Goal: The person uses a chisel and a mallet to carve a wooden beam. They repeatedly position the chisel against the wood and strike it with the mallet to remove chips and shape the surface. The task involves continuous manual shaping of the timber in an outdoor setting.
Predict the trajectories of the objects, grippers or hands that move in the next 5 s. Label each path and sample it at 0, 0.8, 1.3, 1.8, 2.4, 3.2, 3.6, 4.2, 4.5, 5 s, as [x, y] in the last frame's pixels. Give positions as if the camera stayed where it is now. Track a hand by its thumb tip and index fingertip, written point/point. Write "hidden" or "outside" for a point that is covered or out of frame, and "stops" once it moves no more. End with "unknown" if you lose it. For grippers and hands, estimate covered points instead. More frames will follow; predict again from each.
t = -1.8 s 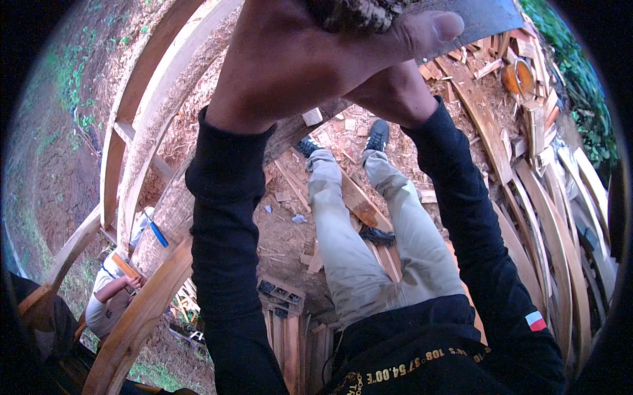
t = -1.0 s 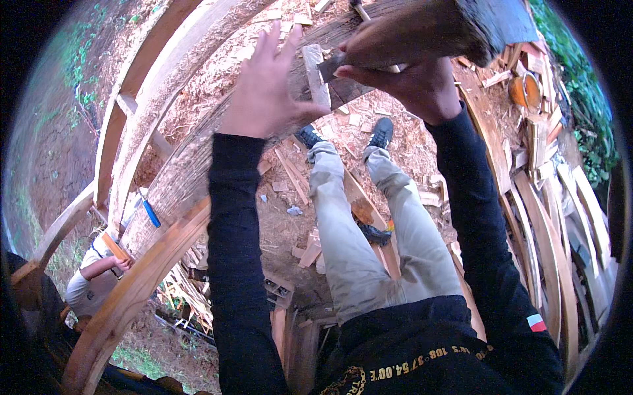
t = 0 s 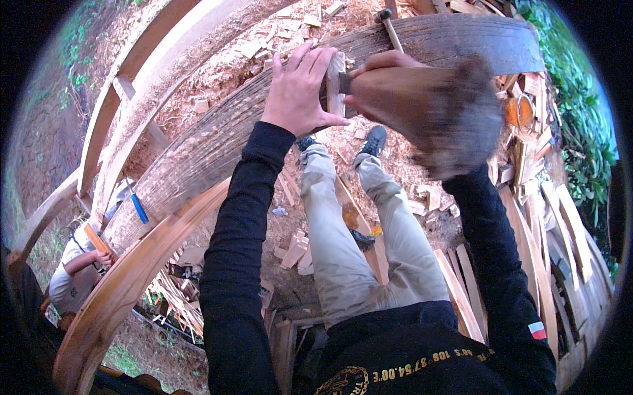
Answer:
large chisel with wooden handle: [405, 102] [311, 77] [293, 95] [275, 84] [302, 81] [353, 81] [318, 68] [350, 36] [358, 40] [337, 43]
hammer with wooden handle: [395, 41] [401, 61] [483, 49] [480, 91] [562, 73] [567, 144] [457, 78] hidden hidden [461, 88]
left hand: [347, 116]/[334, 49] [327, 70]/[295, 54] [347, 83]/[328, 72] [330, 74]/[313, 61] [342, 70]/[339, 50] [382, 77]/[374, 64] [353, 63]/[340, 44] [382, 52]/[366, 45] [393, 56]/[370, 38] [385, 40]/[355, 9]
right hand: [364, 109]/[367, 73] [398, 102]/[412, 108] [465, 107]/[455, 113] [483, 212]/[491, 197] [540, 275]/[555, 250] [546, 278]/[557, 251] [519, 184]/[531, 181] unknown

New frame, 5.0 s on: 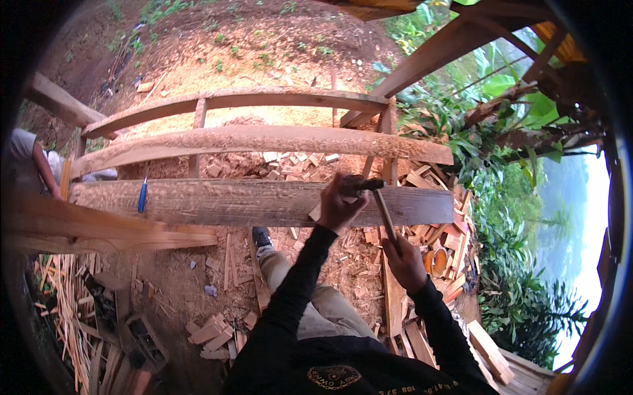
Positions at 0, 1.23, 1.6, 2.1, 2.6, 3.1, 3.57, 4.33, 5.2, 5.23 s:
large chisel with wooden handle: [347, 188] [356, 202] [342, 198] [327, 184] [323, 184] [337, 182] [341, 183] [353, 186] stops
hammer with wooden handle: [383, 212] [384, 234] [370, 222] [377, 251] [387, 233] [374, 211] [384, 210] [542, 285] [553, 226] [571, 254]
left hand: [363, 193]/[360, 179] [367, 196]/[360, 193] [348, 191]/[346, 191] [344, 184]/[338, 182] [342, 181]/[334, 182] [351, 183]/[345, 181] [350, 183]/[348, 179] [366, 185]/[359, 181] [368, 187]/[360, 181] [370, 187]/[362, 181]
right hand: [387, 243]/[391, 247] [376, 261]/[378, 268] [367, 250]/[369, 257] [379, 272]/[379, 278] [387, 256]/[385, 269] [381, 242]/[382, 244] [395, 239]/[390, 246] [484, 263]/[464, 264] [499, 227]/[489, 243] [520, 233]/[507, 252]

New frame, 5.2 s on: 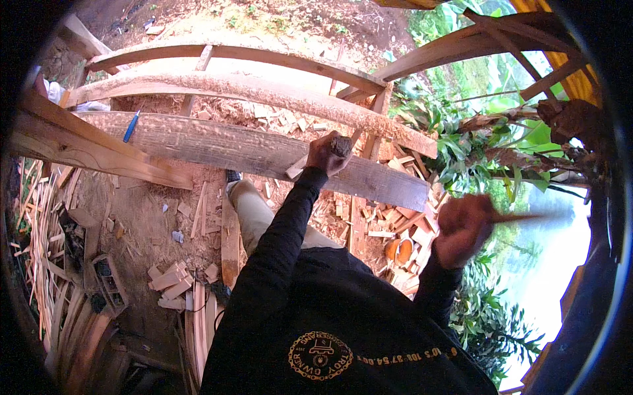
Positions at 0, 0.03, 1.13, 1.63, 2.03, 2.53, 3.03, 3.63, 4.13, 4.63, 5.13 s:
large chisel with wooden handle: [338, 148] [339, 147] [348, 152] [345, 148] [351, 159] [332, 132] [305, 128] [345, 155] [318, 123] [283, 118] [324, 146]
hammer with wooden handle: [519, 217] [535, 247] [526, 272] [532, 275] [462, 178] [402, 178] [351, 177] hidden hidden [351, 170] [351, 170]
left hand: [350, 151]/[344, 143] [352, 151]/[346, 144] [354, 155]/[351, 149] [354, 152]/[350, 144] [363, 164]/[358, 154] [344, 135]/[338, 128] [327, 135]/[320, 135] [337, 167]/[334, 149] [286, 157]/[284, 155] [280, 156]/[279, 153] [288, 161]/[286, 156]
right hand: [464, 203]/[452, 217] [485, 212]/[469, 228] [487, 212]/[472, 226] [494, 218]/[473, 225] [429, 200]/[426, 213] [379, 207]/[380, 217] [346, 198]/[353, 199] [334, 155]/[345, 140] [302, 115]/[312, 115] [264, 96]/[277, 95] [331, 146]/[337, 141]

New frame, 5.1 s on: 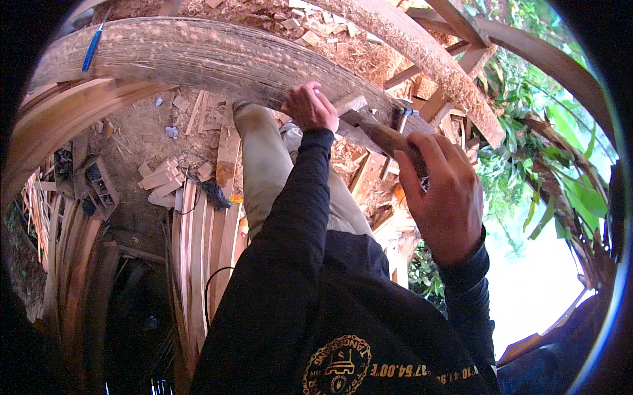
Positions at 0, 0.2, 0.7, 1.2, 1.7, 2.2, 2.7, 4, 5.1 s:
large chisel with wooden handle: [391, 141] [388, 137] [388, 144] [380, 138] [383, 161] [389, 166] [376, 165] [383, 157] [345, 187]
small pale notched wood block: [346, 106] [351, 102] [361, 108] [362, 105] [352, 104] [348, 105] [347, 104] [348, 100] [353, 110]
left hand: [318, 90]/[317, 84] [320, 84]/[317, 80] [366, 89]/[346, 81] [369, 104]/[364, 100] [364, 106]/[359, 101] [358, 103]/[355, 98] [352, 99]/[349, 93] [357, 93]/[350, 89] [346, 85]/[347, 75]
right hand: [402, 153]/[416, 144] [396, 167]/[410, 147] [389, 169]/[409, 159] [394, 167]/[400, 164] [402, 185]/[408, 174] [395, 191]/[410, 168] [391, 197]/[396, 175] [386, 170]/[395, 171] [334, 211]/[337, 208]

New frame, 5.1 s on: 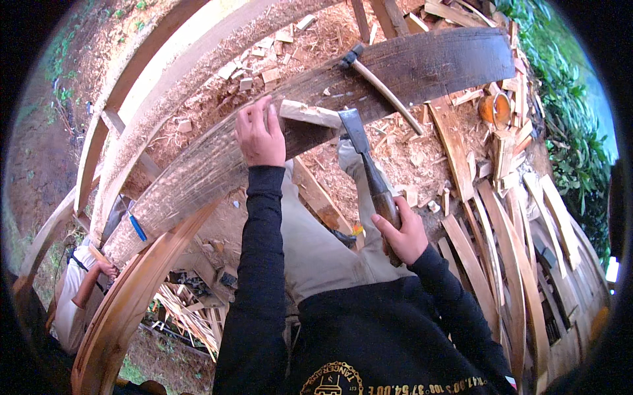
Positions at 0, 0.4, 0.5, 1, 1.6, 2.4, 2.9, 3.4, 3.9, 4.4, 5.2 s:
large chisel with wooden handle: [376, 183] [389, 166] [388, 164] [374, 169] [375, 177] [378, 175] [386, 179] [386, 182] [371, 184] [375, 182] [381, 183]
small pale notched wood block: [310, 115] [315, 117] [314, 117] [310, 114] [305, 116] [311, 116] [299, 98] [297, 95] [308, 105] stops
left hand: [280, 107]/[271, 100] [301, 125]/[305, 114] [300, 127]/[304, 118] [298, 124]/[295, 102] [283, 129]/[281, 122] [302, 130]/[288, 118] [278, 104]/[274, 105] [277, 97]/[269, 101] [296, 116]/[284, 108] [295, 111]/[287, 99] [302, 122]/[290, 123]
right hand: [376, 217]/[387, 206] [385, 196]/[399, 189] [385, 195]/[399, 187] [375, 203]/[391, 185] [379, 212]/[381, 203] [370, 212]/[374, 197] [381, 217]/[384, 203] [383, 219]/[388, 202] [376, 222]/[390, 198] [381, 222]/[393, 199] [383, 220]/[393, 202]

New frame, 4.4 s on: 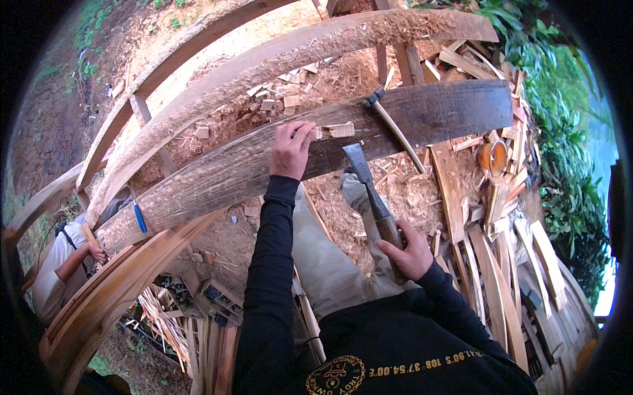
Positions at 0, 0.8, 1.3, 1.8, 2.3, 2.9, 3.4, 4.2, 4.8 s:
large chisel with wooden handle: [380, 209] [385, 211] [392, 205] [386, 212] [368, 208] [277, 183] [266, 167] [295, 128] [298, 120]
small pale notched wood block: [330, 131] [332, 132] [331, 127] [336, 130] [341, 129] [337, 130] [337, 131] [337, 126] [336, 117]
left hand: [319, 136]/[314, 124] [323, 148]/[314, 147] [344, 147]/[323, 135] [318, 153]/[317, 132] [389, 255]/[370, 209] [270, 171]/[246, 172] [232, 165]/[217, 163] [282, 111]/[253, 107] [284, 99]/[262, 94]
right hand: [382, 244]/[393, 226] [383, 243]/[393, 229] [389, 236]/[396, 226] [387, 242]/[394, 230] [379, 208]/[356, 212] [357, 124]/[369, 121] [360, 114]/[362, 113] [335, 151]/[346, 137] [359, 131]/[351, 114]

